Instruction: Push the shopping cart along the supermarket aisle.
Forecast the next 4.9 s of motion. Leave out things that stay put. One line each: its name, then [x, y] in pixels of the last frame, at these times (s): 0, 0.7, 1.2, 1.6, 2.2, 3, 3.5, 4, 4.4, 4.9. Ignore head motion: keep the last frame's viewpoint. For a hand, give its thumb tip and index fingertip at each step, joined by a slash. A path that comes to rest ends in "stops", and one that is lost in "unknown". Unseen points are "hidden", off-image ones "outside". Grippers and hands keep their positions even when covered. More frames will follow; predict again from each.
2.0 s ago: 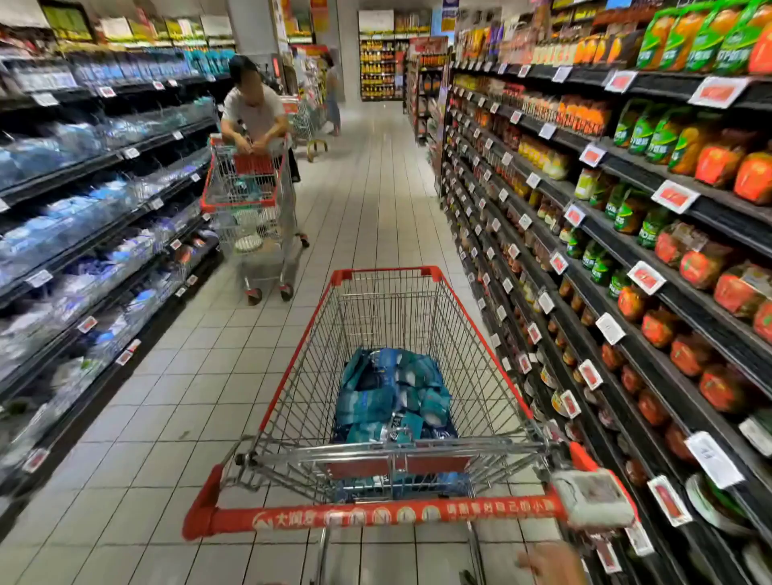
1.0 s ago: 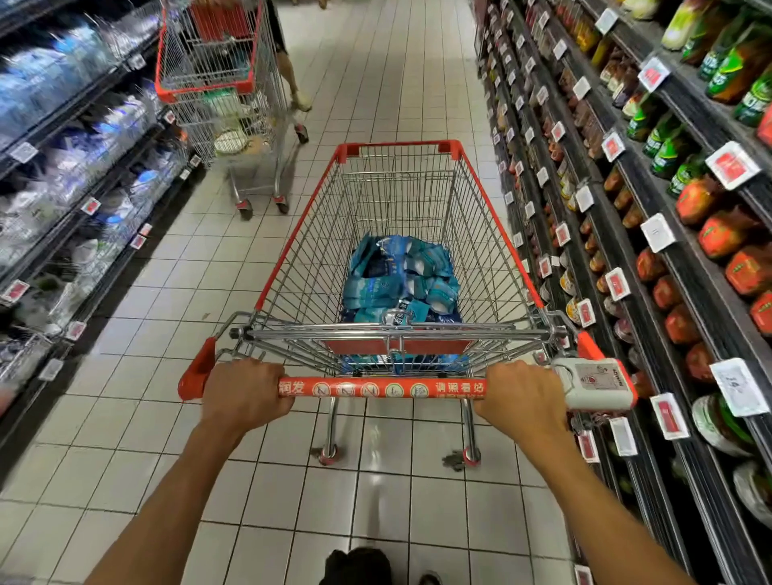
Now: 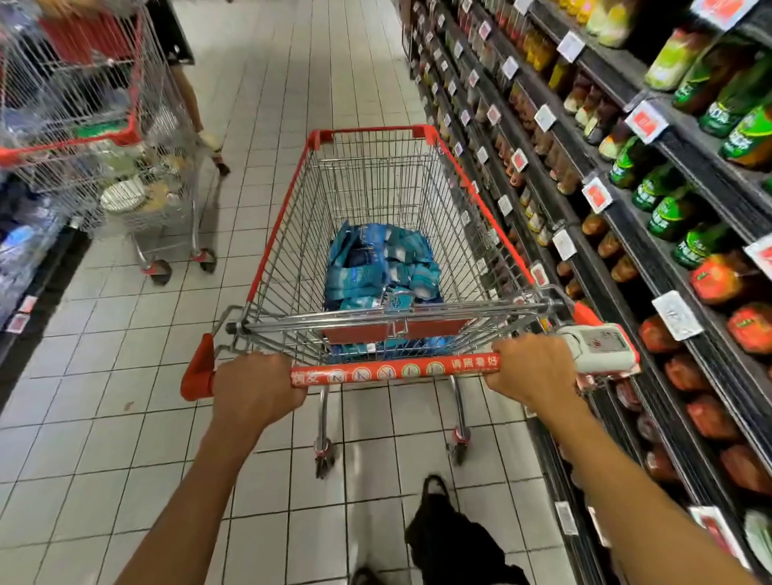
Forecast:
red-trimmed wire shopping cart: [381, 259] [390, 140] [361, 88] [355, 53] [338, 8] outside outside outside outside outside
left hand: [298, 386]/[276, 387] [333, 235]/[320, 228] [311, 155]/[298, 150] [309, 107]/[299, 104] [306, 56]/[296, 53] [294, 8]/[287, 8] outside outside outside outside
right hand: [486, 371]/[507, 367] [478, 224]/[489, 212] [431, 155]/[439, 138] [413, 108]/[422, 103] [394, 53]/[396, 43] [365, 8]/[369, 1] outside outside outside outside

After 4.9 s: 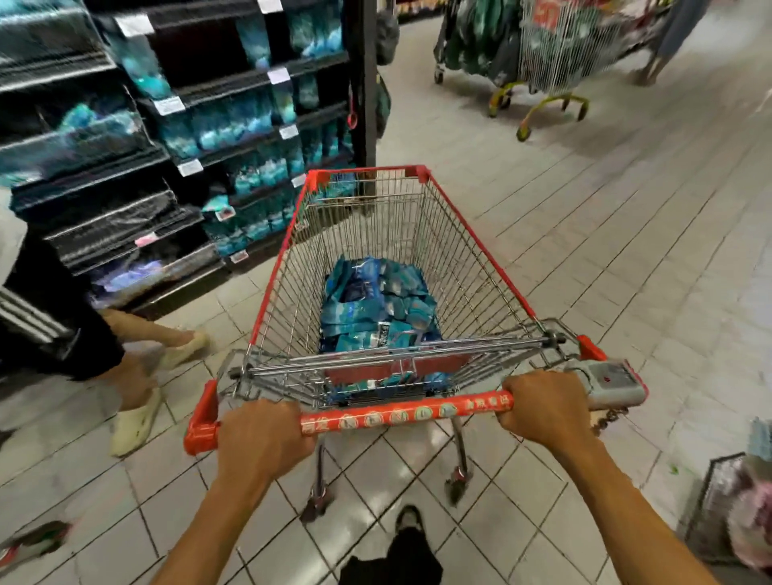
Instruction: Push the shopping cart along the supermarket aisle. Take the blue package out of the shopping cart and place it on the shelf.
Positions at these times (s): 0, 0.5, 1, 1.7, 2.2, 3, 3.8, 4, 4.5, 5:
red-trimmed wire shopping cart: [380, 299] [416, 211] [440, 162] [431, 117] [428, 102] [388, 102] [394, 128] [393, 126] [391, 131] [384, 134]
left hand: [314, 425]/[286, 435] [390, 303]/[375, 304] [456, 222]/[432, 230] [471, 154]/[444, 171] [459, 141]/[441, 161] [370, 118]/[371, 123] [340, 111]/[338, 112] [350, 111]/[349, 112] [344, 122]/[333, 128] [330, 132]/[322, 144]
right hand: [500, 409]/[518, 408] [522, 270]/[534, 270] [532, 199]/[543, 197] [471, 165]/[466, 162] [457, 138]/[457, 146] [398, 126]/[397, 128] [358, 146]/[371, 145] [357, 141]/[367, 147] [359, 143]/[366, 153] [357, 153]/[370, 165]

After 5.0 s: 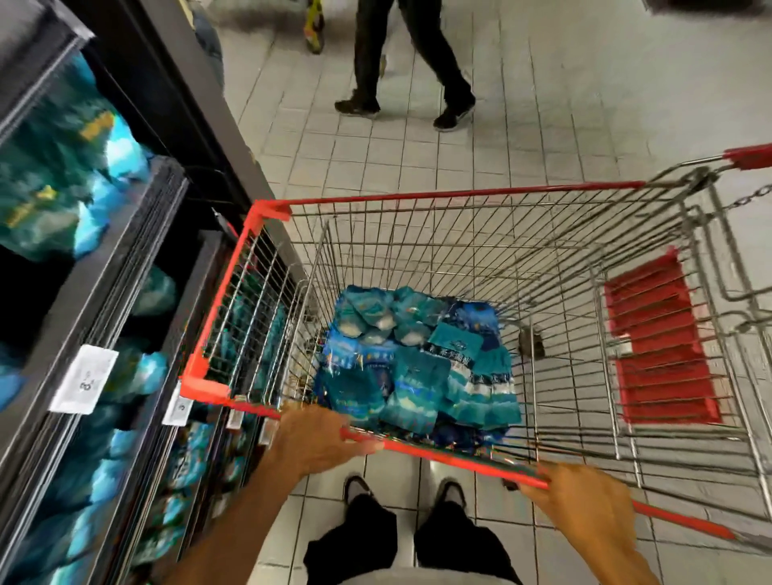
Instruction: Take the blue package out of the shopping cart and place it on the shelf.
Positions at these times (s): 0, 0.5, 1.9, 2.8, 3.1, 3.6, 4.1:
red-trimmed wire shopping cart: [452, 340] [453, 340] [419, 332] stops
teal salt pouch with blue stripe: [415, 390] [415, 390] [412, 373] [410, 384] [405, 380] [410, 375] [404, 356]
teal salt pouch with blue stripe: [353, 392] [353, 392] [361, 382] [362, 384] [360, 381] [364, 379] [371, 359]
left hand: [379, 448]/[340, 440] [386, 447]/[346, 445] [349, 381]/[349, 376] [354, 381]/[355, 377] [352, 377]/[353, 372] [363, 376]/[360, 375] [369, 346]/[367, 347]
right hand: [508, 478]/[535, 467] [526, 467]/[547, 458] [408, 376]/[436, 381] [400, 395]/[413, 396] [391, 388]/[401, 387] [395, 385]/[429, 392] [398, 368]/[403, 360]

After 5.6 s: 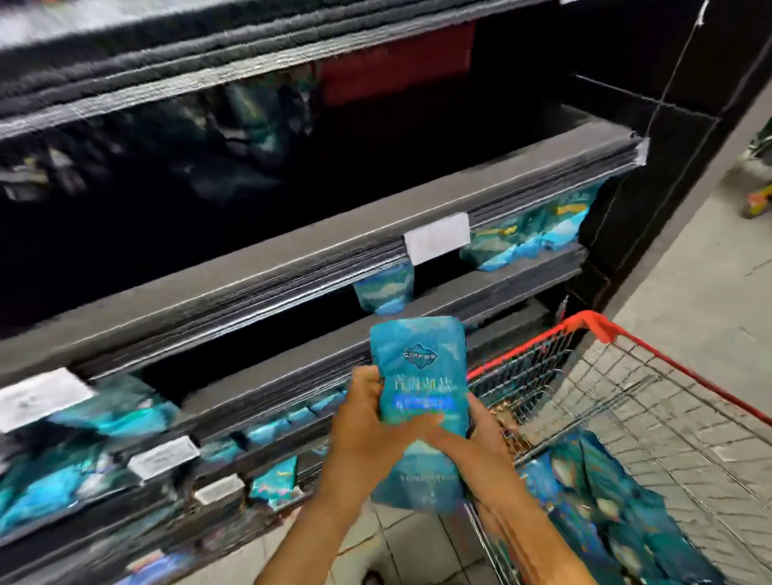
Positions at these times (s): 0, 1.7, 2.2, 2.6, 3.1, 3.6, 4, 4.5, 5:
teal salt pouch with blue stripe: [422, 408] [374, 292] [388, 288] [387, 287] [393, 285] hidden hidden hidden hidden
teal salt pouch with blue stripe: [404, 416] hidden hidden hidden [324, 308] hidden hidden hidden hidden
teal salt pouch with blue stripe: hidden hidden hidden hidden outside outside outside outside [675, 553]
teal salt pouch with blue stripe: hidden [501, 529] [501, 529] [501, 529] [501, 529] [501, 529] [501, 529] [515, 534] [594, 526]
right hand: [409, 438]/[424, 398] [387, 302]/[400, 275] [390, 299]/[399, 282] [390, 304]/[404, 285] [544, 370]/[543, 368] [651, 557]/[646, 567] outside outside [668, 547]/[670, 543]

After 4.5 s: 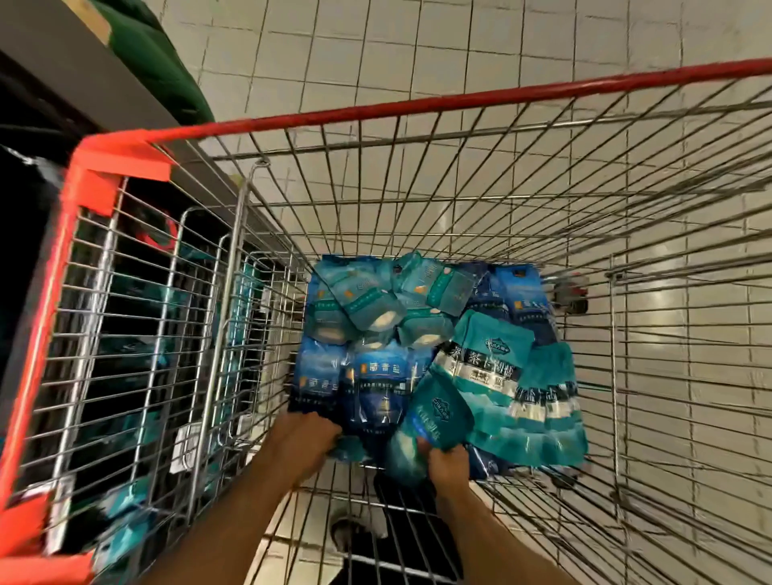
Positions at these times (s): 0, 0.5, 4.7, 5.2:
teal salt pouch with blue stripe: [428, 426] [422, 433] hidden outside
teal salt pouch with blue stripe: [344, 446] [336, 492] hidden hidden
left hand: [317, 441]/[329, 435] [320, 452]/[306, 426] unknown
right hand: [418, 448]/[424, 443] [413, 431]/[409, 435] unknown

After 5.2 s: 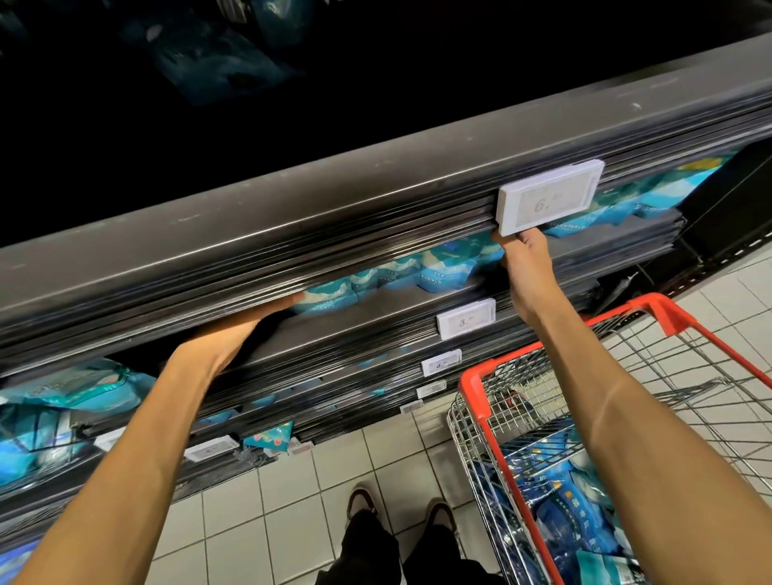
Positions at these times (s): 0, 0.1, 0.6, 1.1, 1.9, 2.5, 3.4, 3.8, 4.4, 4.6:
teal salt pouch with black and white band: hidden hidden hidden outside outside outside [755, 556] outside outside outside
teal salt pouch with black and white band: hidden hidden hidden hidden hidden hidden [728, 483] [756, 280] outside outside
right hand: [483, 235]/[491, 230] [483, 235]/[492, 228] [495, 243]/[499, 235] [693, 391]/[675, 382] outside outside outside outside outside outside

